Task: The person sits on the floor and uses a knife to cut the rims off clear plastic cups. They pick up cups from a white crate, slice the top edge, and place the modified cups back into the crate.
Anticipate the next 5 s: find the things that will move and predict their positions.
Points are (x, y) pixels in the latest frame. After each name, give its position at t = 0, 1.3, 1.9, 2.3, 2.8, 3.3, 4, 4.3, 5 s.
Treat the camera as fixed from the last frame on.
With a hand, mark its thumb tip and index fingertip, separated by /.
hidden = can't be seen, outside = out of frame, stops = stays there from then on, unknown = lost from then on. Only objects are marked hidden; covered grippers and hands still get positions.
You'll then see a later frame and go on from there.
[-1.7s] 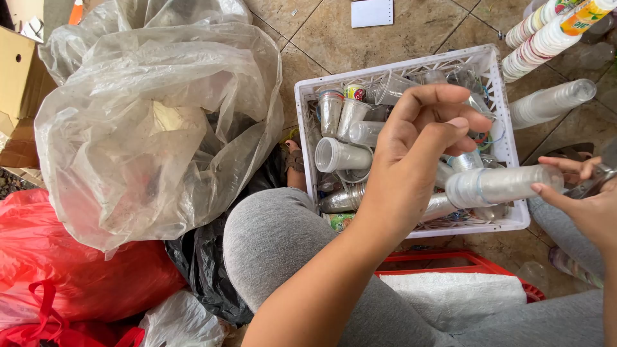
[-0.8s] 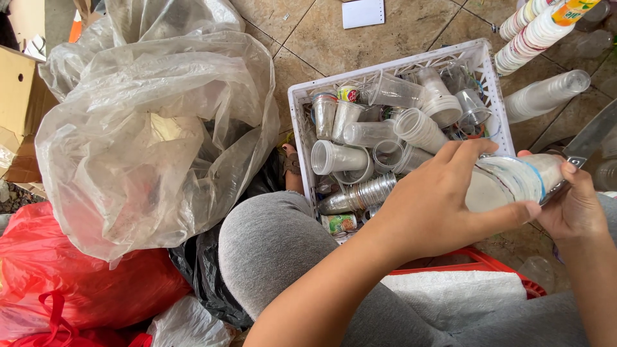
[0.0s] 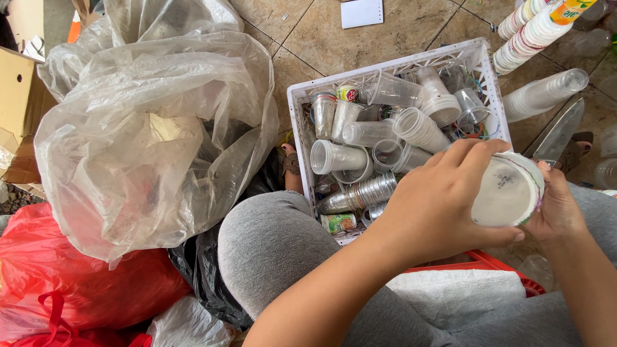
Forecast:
steel knife with dark handle: (553, 145) (544, 144) (548, 142) (552, 143) (542, 158) (543, 159) (538, 157) (570, 156) (544, 148)
stack of plastic cups with blue rim: (511, 188) (506, 208) (508, 204) (501, 195) (501, 177) (499, 177) (495, 173) (510, 162) hidden
clear plastic cup: hidden hidden hidden hidden hidden hidden hidden (450, 145) (484, 176)
left hand: (514, 237)/(501, 141) (503, 195)/(494, 190) (490, 187)/(488, 179) (463, 161)/(442, 125) (494, 212)/(476, 145) (459, 213)/(451, 146) (461, 205)/(451, 146) (439, 178)/(418, 105) (483, 204)/(456, 138)
right hand: (542, 169)/(528, 166) (538, 169)/(504, 171) (542, 168)/(516, 171) (546, 166)/(536, 178) (538, 164)/(517, 161) (535, 166)/(516, 161) (530, 162)/(511, 159) (558, 157)/(546, 152) (568, 168)/(534, 175)

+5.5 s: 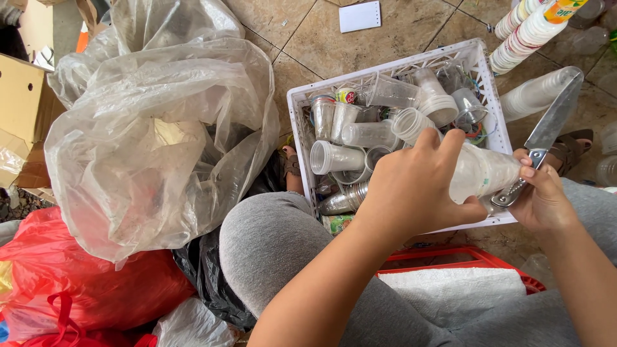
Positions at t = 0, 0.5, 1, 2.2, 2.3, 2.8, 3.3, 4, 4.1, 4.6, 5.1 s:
steel knife with dark handle: (542, 143) (535, 143) (536, 139) (542, 152) (517, 166) (470, 165) (467, 180) stops
clear plastic cup: (485, 173) (492, 177) (497, 176) (470, 198) hidden hidden hidden (483, 171) (493, 173) (511, 178) (551, 164)
clear plastic cup: hidden hidden hidden hidden hidden hidden hidden hidden hidden (474, 175) (494, 155)
left hand: (478, 205)/(455, 139) (486, 206)/(461, 145) (479, 209)/(468, 145) (473, 232)/(454, 181) (453, 253)/(434, 198) (458, 252)/(440, 209) (457, 248)/(443, 208) (492, 171)/(457, 146) (491, 164)/(457, 148) (451, 145)/(453, 181) (439, 122)/(440, 142)
right hand: (523, 170)/(527, 166) (531, 170)/(518, 157) (533, 175)/(534, 162) (532, 154)/(528, 169) (510, 165)/(501, 176) (476, 195)/(483, 175) (465, 202)/(467, 174) (499, 158)/(488, 169) (512, 158)/(496, 166) (536, 172)/(528, 166) (574, 140)/(598, 161)

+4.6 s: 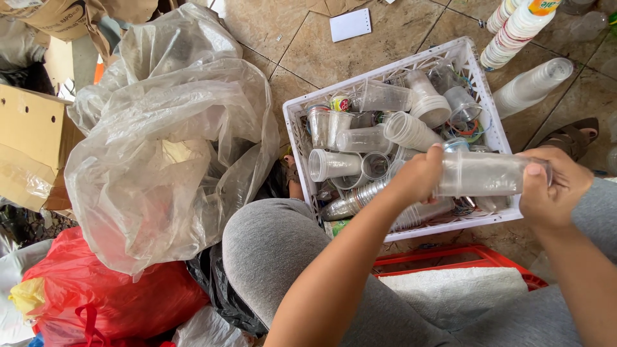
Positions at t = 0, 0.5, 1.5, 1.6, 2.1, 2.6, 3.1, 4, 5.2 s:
clear plastic cup: (501, 174) (545, 157) (510, 173) (509, 168) (509, 168) (502, 166) (512, 155) (517, 160) (530, 177)
clear plastic cup: (453, 174) (459, 155) (379, 131) stops
left hand: (437, 145)/(445, 180) (417, 124)/(426, 143) (489, 202)/(476, 140) (488, 191)/(469, 136) (483, 186)/(471, 133) (468, 177)/(466, 132) (479, 170)/(476, 164) (475, 168)/(472, 172) (477, 175)/(483, 174)
right hand: (528, 167)/(521, 160) (569, 132)/(590, 152) (551, 162)/(532, 151) (552, 161)/(531, 151) (550, 165)/(530, 153) (541, 162)/(526, 156) (554, 151)/(538, 148) (554, 158)/(546, 148) (562, 189)/(572, 167)

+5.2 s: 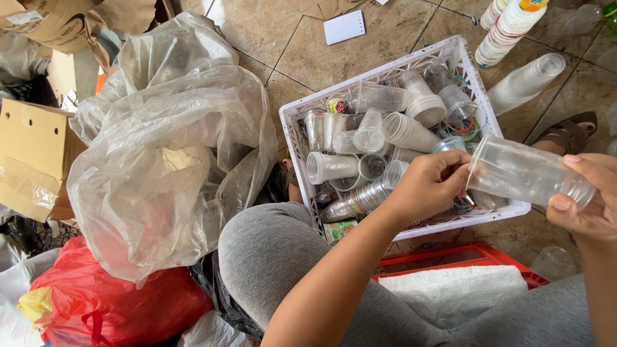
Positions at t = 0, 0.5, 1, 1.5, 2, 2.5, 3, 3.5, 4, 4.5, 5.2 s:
steel knife with dark handle: hidden hidden hidden hidden hidden hidden hidden (462, 191) (460, 194) (463, 191) (464, 172)
clear plastic cup: (528, 173) (518, 178) (470, 162) (471, 162) (464, 163) (448, 154) (448, 163) (403, 138) (400, 155) (352, 215) (339, 212)
left hand: (473, 173)/(480, 172) (484, 194)/(482, 180) (463, 188)/(463, 181) (468, 187)/(455, 176) (450, 182)/(444, 181) (443, 175)/(441, 178) (463, 178)/(460, 184) (420, 146)/(405, 153) (408, 149)/(372, 136) (329, 208)/(324, 188) (305, 186)/(335, 169)
right hand: (562, 185)/(571, 162) (553, 170)/(542, 151) (462, 202)/(467, 144) (466, 196)/(468, 152) (463, 194)/(466, 153) (462, 172)/(472, 166) (503, 155)/(509, 158) (467, 168)/(457, 168) (459, 218)/(458, 203) (463, 217)/(463, 193) (458, 205)/(462, 188)

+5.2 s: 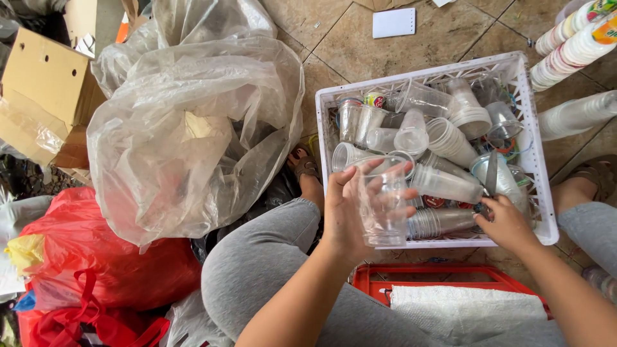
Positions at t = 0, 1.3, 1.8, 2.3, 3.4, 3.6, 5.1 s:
steel knife with dark handle: (489, 186) (582, 131) (590, 151) (611, 154) (526, 199) (517, 198) (522, 192)
clear plastic cup: (383, 202) (492, 170) (501, 199) (514, 196) (450, 188) (457, 191) (454, 173)
left hand: (352, 170)/(383, 158) (492, 184)/(488, 117) (498, 249)/(481, 143) (510, 241)/(527, 131) (456, 236)/(467, 153) (465, 239)/(475, 159) (473, 213)/(469, 126)
right hand: (477, 218)/(483, 202) (608, 144)/(570, 153) (564, 217)/(541, 186) outside/(557, 182) (544, 209)/(547, 209) (531, 208)/(548, 219) (536, 199)/(547, 218)

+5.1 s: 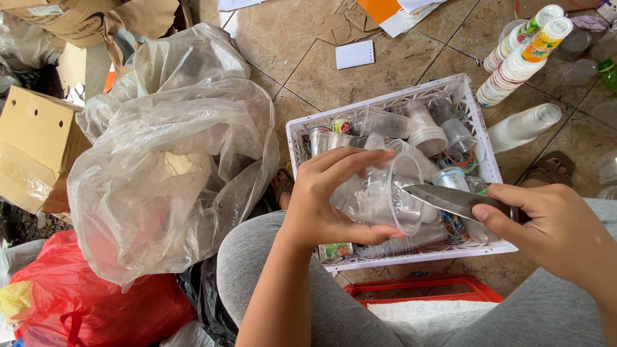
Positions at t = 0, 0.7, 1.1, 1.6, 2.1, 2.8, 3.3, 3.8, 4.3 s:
steel knife with dark handle: (468, 204) (471, 205) (470, 202) (458, 205) (456, 204) (451, 204) (502, 175) (516, 162) (516, 162)
clear plastic cup: (383, 196) (400, 199) (396, 194) (396, 198) (395, 194) (397, 190) (403, 187) (436, 199) (429, 193)
left hand: (402, 229)/(389, 155) (426, 231)/(409, 161) (423, 222)/(402, 158) (430, 225)/(411, 164) (431, 216)/(406, 159) (434, 211)/(410, 155) (428, 210)/(402, 156) (463, 211)/(454, 174) (459, 211)/(443, 164)
right hand: (478, 210)/(492, 226) (477, 212)/(496, 227) (479, 209)/(499, 227) (468, 214)/(486, 235) (465, 211)/(476, 232) (462, 212)/(460, 227) (481, 231)/(492, 202) (477, 206)/(501, 187) (473, 204)/(497, 187)

